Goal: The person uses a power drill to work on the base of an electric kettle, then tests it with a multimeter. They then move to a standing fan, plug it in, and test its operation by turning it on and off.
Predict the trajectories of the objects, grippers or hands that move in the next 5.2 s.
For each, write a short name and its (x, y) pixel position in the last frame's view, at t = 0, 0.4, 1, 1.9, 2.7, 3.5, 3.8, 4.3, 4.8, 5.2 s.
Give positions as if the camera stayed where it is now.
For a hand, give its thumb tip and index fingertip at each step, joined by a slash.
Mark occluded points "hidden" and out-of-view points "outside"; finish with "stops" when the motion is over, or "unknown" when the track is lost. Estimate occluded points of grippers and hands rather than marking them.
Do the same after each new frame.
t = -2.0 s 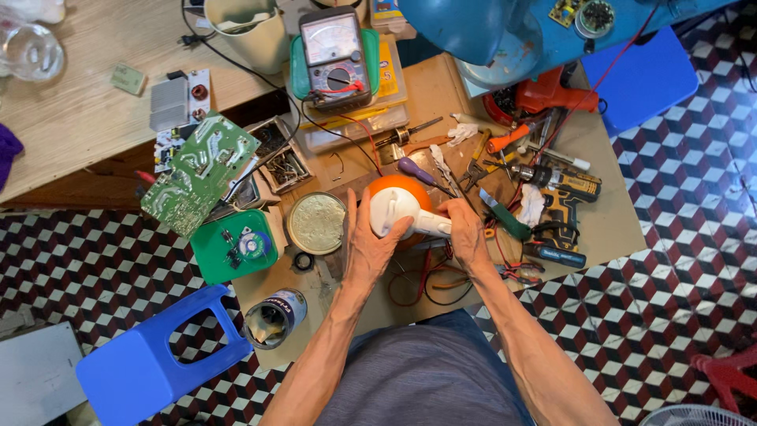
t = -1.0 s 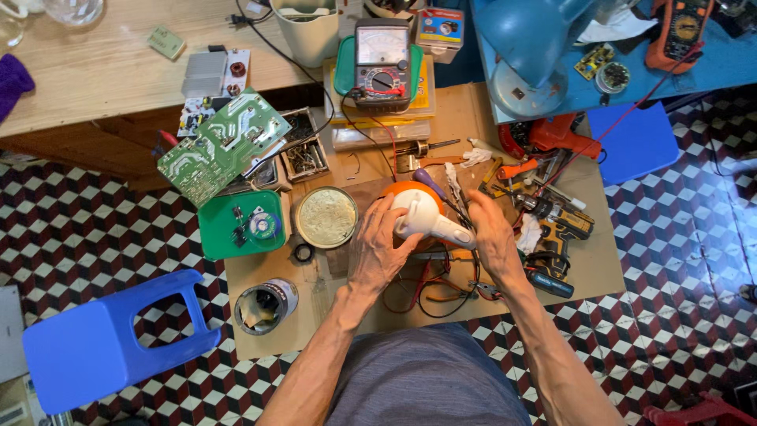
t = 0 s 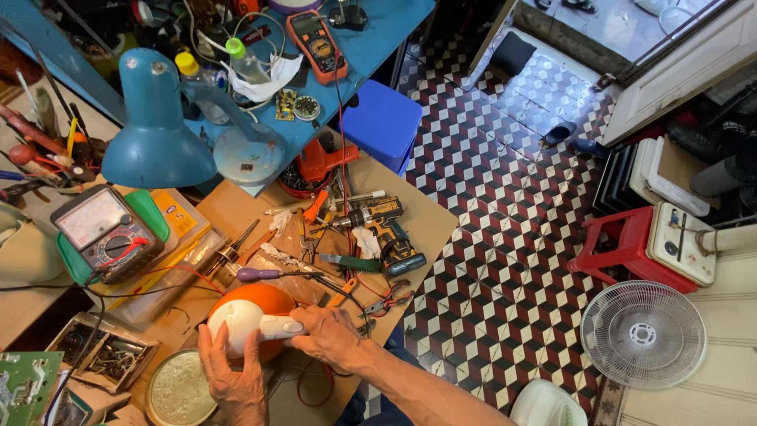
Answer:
orange and white electric kettle: (252, 323) (254, 316) (248, 321) (257, 317) (285, 310) (234, 388) (223, 392) (258, 390) (262, 347) (273, 352)
left hand: (257, 336)/(224, 326) (252, 334)/(225, 326) (258, 330)/(226, 325) (250, 272)/(202, 271) (243, 401)/(255, 375) outside/(208, 397) outside/(210, 383) outside (297, 377)/(284, 379) (224, 361)/(187, 350)
right hand: (290, 347)/(294, 327) (289, 345)/(298, 324) (287, 345)/(291, 324) (289, 339)/(294, 322) (330, 294)/(324, 300) (258, 331)/(250, 328) (241, 310)/(243, 335) (255, 304)/(254, 324) (193, 333)/(201, 332) (171, 330)/(177, 345)

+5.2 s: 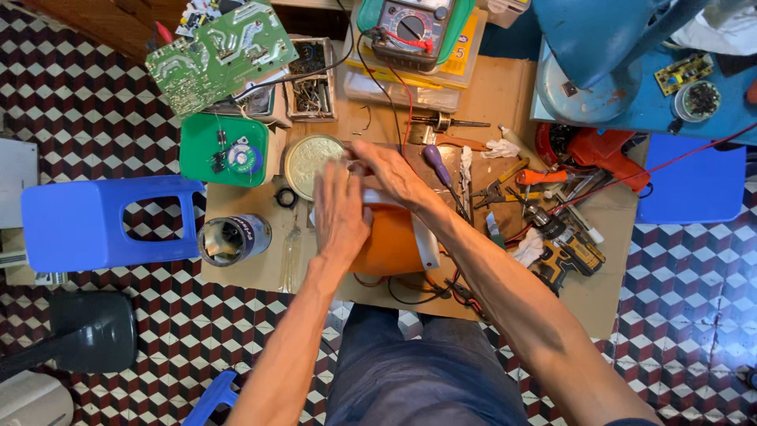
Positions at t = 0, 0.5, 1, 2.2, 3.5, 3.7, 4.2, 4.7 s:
orange and white electric kettle: (388, 239) (365, 251) (358, 228) (381, 206) (327, 238) (355, 232) (415, 226) (411, 218)
red multimeter probe: hidden hidden (397, 263) (415, 267) (530, 226) (523, 208) (502, 195) (491, 209)
black multimeter probe: hidden hidden hidden (399, 271) (537, 220) (542, 204) hidden hidden
left hand: (360, 203)/(355, 170) (326, 255)/(331, 225) (321, 246)/(321, 219) (398, 186)/(370, 158) (382, 246)/(358, 211) (400, 255)/(377, 219) (448, 257)/(430, 228) (415, 224)/(411, 204)
right hand: (364, 143)/(350, 150) (437, 254)/(442, 256) (448, 250)/(456, 247) (405, 284)/(412, 287) (545, 234)/(546, 233) (537, 222)/(527, 223) (503, 203)/(500, 203) (484, 220)/(485, 221)

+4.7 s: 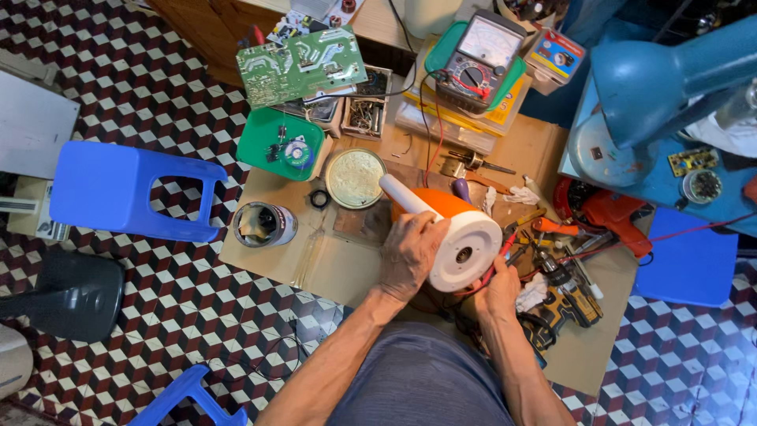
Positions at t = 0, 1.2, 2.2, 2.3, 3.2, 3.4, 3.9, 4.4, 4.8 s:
orange and white electric kettle: (445, 233) (448, 216) (460, 213) stops
red multimeter probe: (506, 246) (458, 243) (442, 227) stops
black multimeter probe: hidden (470, 240) (549, 246) (547, 259) (486, 232) (487, 231) (489, 230) (489, 230) (509, 236)
left hand: (447, 239)/(447, 220) (439, 220)/(438, 208) (458, 225)/(457, 212) (457, 225)/(458, 213) (450, 226)/(451, 213) stops
right hand: (498, 256)/(497, 257) (461, 257)/(461, 248) (565, 255)/(556, 231) (540, 248)/(551, 229) (491, 234)/(492, 230) (490, 233)/(491, 230) (493, 232)/(494, 229) (492, 232)/(493, 229) (513, 239)/(510, 233)

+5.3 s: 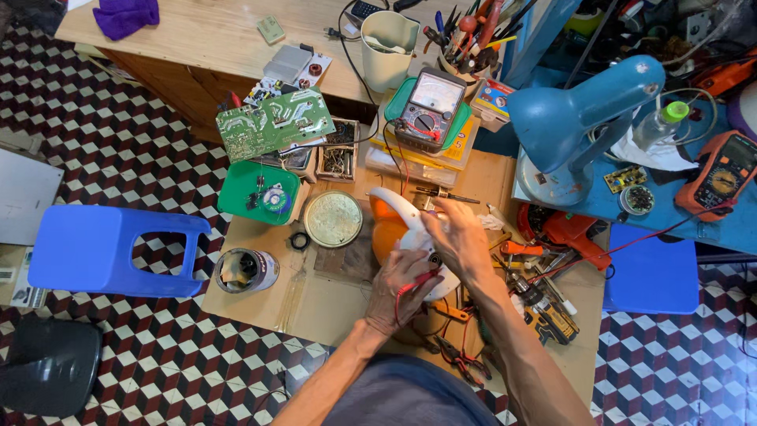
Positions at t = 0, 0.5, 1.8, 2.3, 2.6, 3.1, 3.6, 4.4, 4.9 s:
orange and white electric kettle: (409, 243) (426, 233) outside outside outside hidden hidden hidden hidden
red multimeter probe: (419, 280) (360, 269) hidden hidden hidden (355, 268) (355, 268) hidden hidden
left hand: (439, 282)/(435, 269) (367, 265)/(363, 264) outside outside outside outside outside outside outside
right hand: (428, 221)/(438, 203) (446, 254)/(457, 241) outside outside outside outside outside outside outside

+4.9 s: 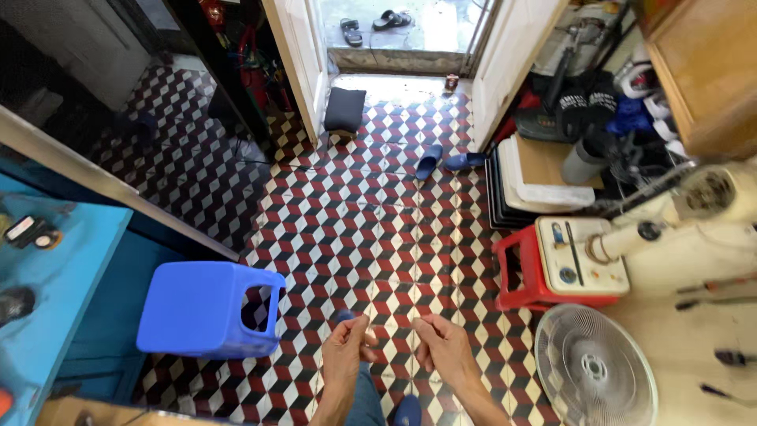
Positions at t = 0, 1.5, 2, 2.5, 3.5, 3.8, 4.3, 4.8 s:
left hand: (363, 318)/(369, 324) (254, 243)/(277, 209) (242, 225)/(262, 217) (314, 125)/(326, 139) outside outside outside outside
right hand: (420, 321)/(413, 329) (317, 246)/(281, 225) (298, 166)/(269, 177) (340, 109)/(322, 128) (420, 13)/(415, 32) outside outside outside

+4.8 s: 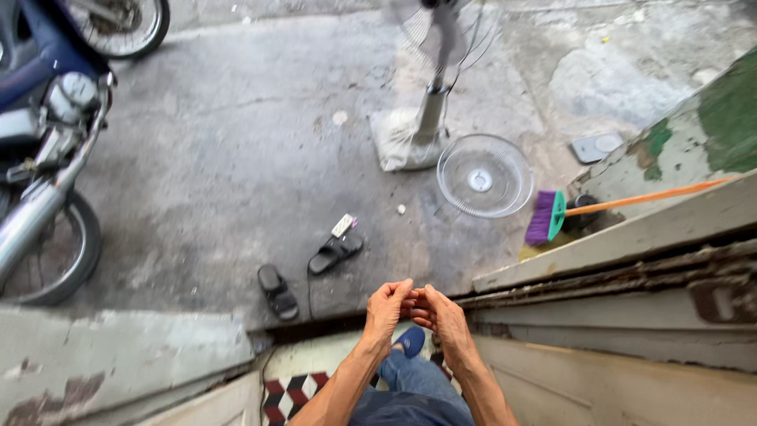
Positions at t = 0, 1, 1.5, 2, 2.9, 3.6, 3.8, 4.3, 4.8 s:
standing fan with gray blades: (440, 41) (440, 41) (439, 49) (433, 67) (437, 86) (416, 104) (401, 165) (432, 307) outside
left hand: (406, 282)/(409, 287) (416, 65)/(414, 72) outside outside/(411, 4) (415, 3)/(402, 10) (384, 68)/(355, 33) (362, 144)/(338, 111) (344, 337)/(346, 336) outside
right hand: (431, 288)/(412, 293) (501, 79)/(480, 92) outside outside outside outside outside (461, 358)/(460, 330) outside

